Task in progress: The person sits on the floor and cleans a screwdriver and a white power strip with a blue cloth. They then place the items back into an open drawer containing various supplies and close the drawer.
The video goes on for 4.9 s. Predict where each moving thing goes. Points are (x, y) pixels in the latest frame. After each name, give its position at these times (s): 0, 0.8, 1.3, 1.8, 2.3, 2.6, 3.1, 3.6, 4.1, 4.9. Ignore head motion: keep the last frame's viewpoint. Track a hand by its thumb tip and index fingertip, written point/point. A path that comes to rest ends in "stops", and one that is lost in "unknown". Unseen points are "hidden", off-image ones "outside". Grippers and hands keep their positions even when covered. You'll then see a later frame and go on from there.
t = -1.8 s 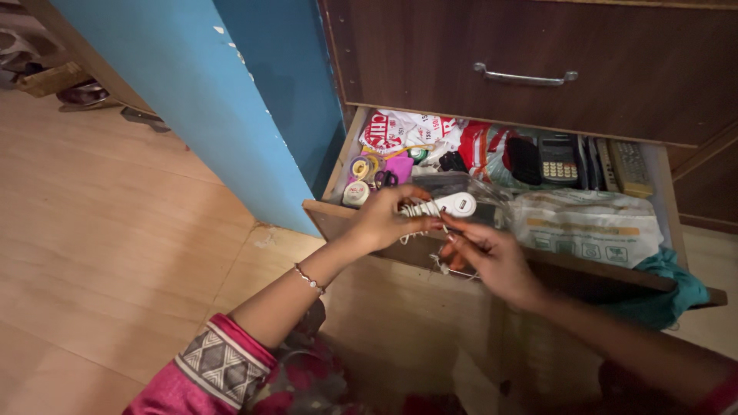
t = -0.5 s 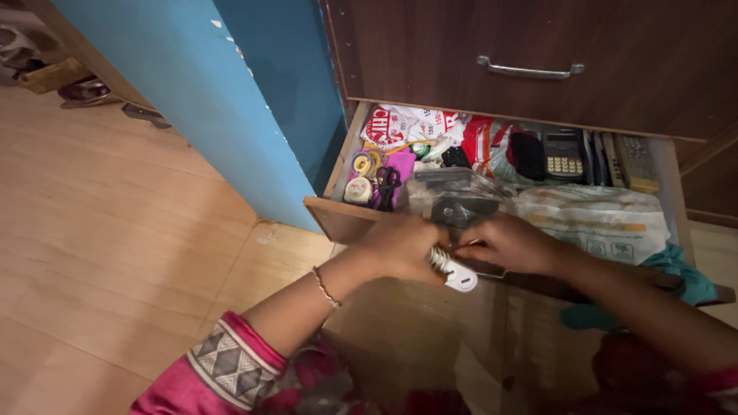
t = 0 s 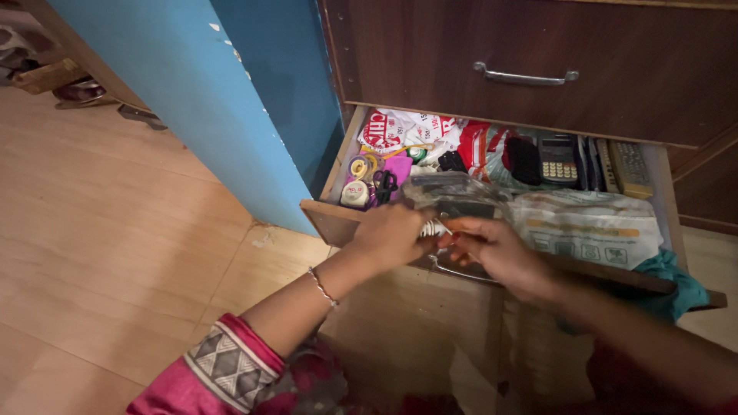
white power strip with wrapped cord: (432, 229) (427, 223) (445, 259) (443, 269) (431, 215) (433, 212) (435, 216) (448, 200) (446, 207) (452, 225)
left hand: (433, 245)/(432, 220) (437, 220)/(434, 207) (445, 273)/(452, 244) (437, 287)/(438, 251) (442, 234)/(433, 205) (450, 214)/(440, 194) (441, 199)/(444, 194) (459, 195)/(441, 184) (452, 189)/(451, 194) (433, 190)/(434, 205)
right hand: (456, 238)/(441, 230) (455, 248)/(454, 245) (468, 264)/(464, 251) (474, 245)/(471, 241) (464, 240)/(451, 224) (460, 238)/(456, 214) (465, 223)/(461, 211) (475, 215)/(475, 207) (480, 206)/(482, 175) (488, 243)/(475, 207)

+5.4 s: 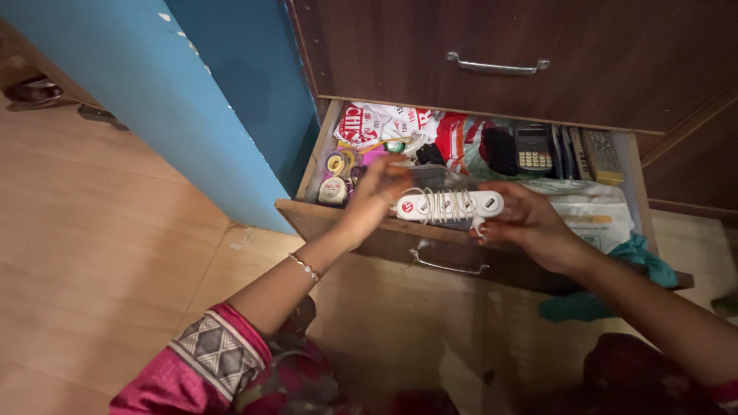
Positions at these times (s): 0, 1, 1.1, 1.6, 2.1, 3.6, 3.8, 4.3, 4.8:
white power strip with wrapped cord: (450, 205) (473, 181) (478, 164) (490, 139) (460, 130) stops
small yellow tape roll: (336, 163) (336, 163) (336, 163) (336, 163) (336, 163) hidden hidden hidden (409, 160)
left hand: (411, 185)/(402, 157) (449, 199)/(462, 146) (454, 175)/(460, 124) (430, 172)/(428, 165) (432, 171)/(428, 162) (366, 156)/(356, 139) (354, 164)/(345, 150) (350, 162)/(336, 151) (411, 171)/(405, 161)
right hand: (486, 229)/(478, 189) (494, 213)/(496, 172) (497, 198)/(503, 165) (490, 147)/(504, 149) (444, 148)/(464, 138) (436, 187)/(445, 161) (441, 201)/(445, 171) (442, 206)/(448, 179) (427, 195)/(437, 153)

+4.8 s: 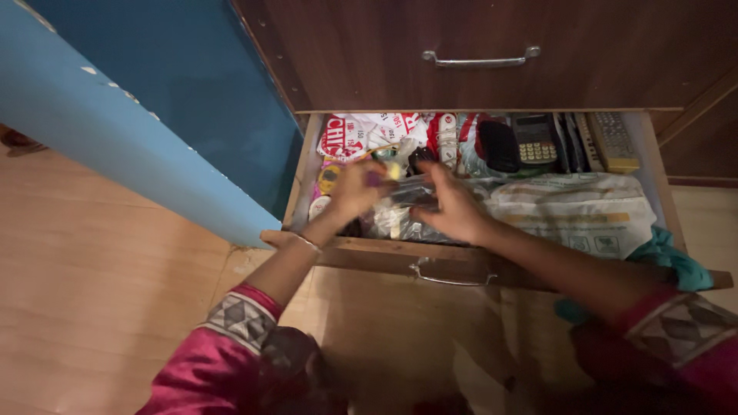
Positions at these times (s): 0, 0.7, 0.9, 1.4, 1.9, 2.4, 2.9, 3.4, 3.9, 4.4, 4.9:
wooden drawer of supplies: (473, 213) (473, 213) (473, 213) (473, 213) (473, 213) (473, 213) (473, 213) (473, 213) (473, 213) (471, 194) (474, 173)
small yellow tape roll: (393, 172) (409, 197) (420, 184) (422, 198) (470, 204) (446, 218) (424, 230) (429, 192) (435, 157) (439, 125) hidden
left hand: (395, 187)/(387, 176) (406, 193)/(401, 146) (422, 197)/(420, 170) (413, 191)/(414, 182) (457, 205)/(464, 190) (530, 263)/(540, 217) (426, 205)/(425, 192) (421, 202)/(429, 183) (473, 172)/(464, 151) (472, 196)/(463, 156) (476, 192)/(482, 139)
right hand: (413, 214)/(419, 166) (422, 184)/(421, 147) (422, 175)/(422, 143) (461, 160)/(459, 134) (512, 176)/(503, 150) (609, 175)/(597, 164) (599, 209)/(589, 190) (467, 255)/(463, 203) (455, 267)/(448, 224) (464, 217)/(462, 177) (648, 212)/(686, 218)

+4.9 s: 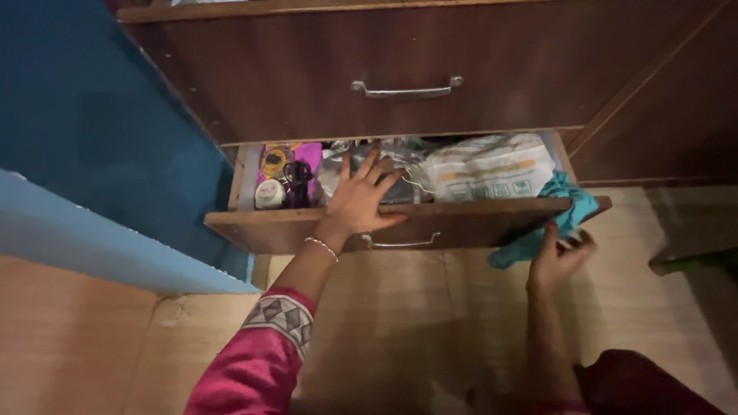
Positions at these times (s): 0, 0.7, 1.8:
wooden drawer of supplies: (401, 199) (398, 178) (412, 163)
teal blue cloth: (553, 225) (687, 233) (418, 222)
left hand: (402, 221)/(402, 169) (406, 182)/(421, 141) (388, 166)/(391, 133)
right hand: (553, 223)/(582, 225) (600, 196)/(647, 177) (415, 176)/(426, 143)

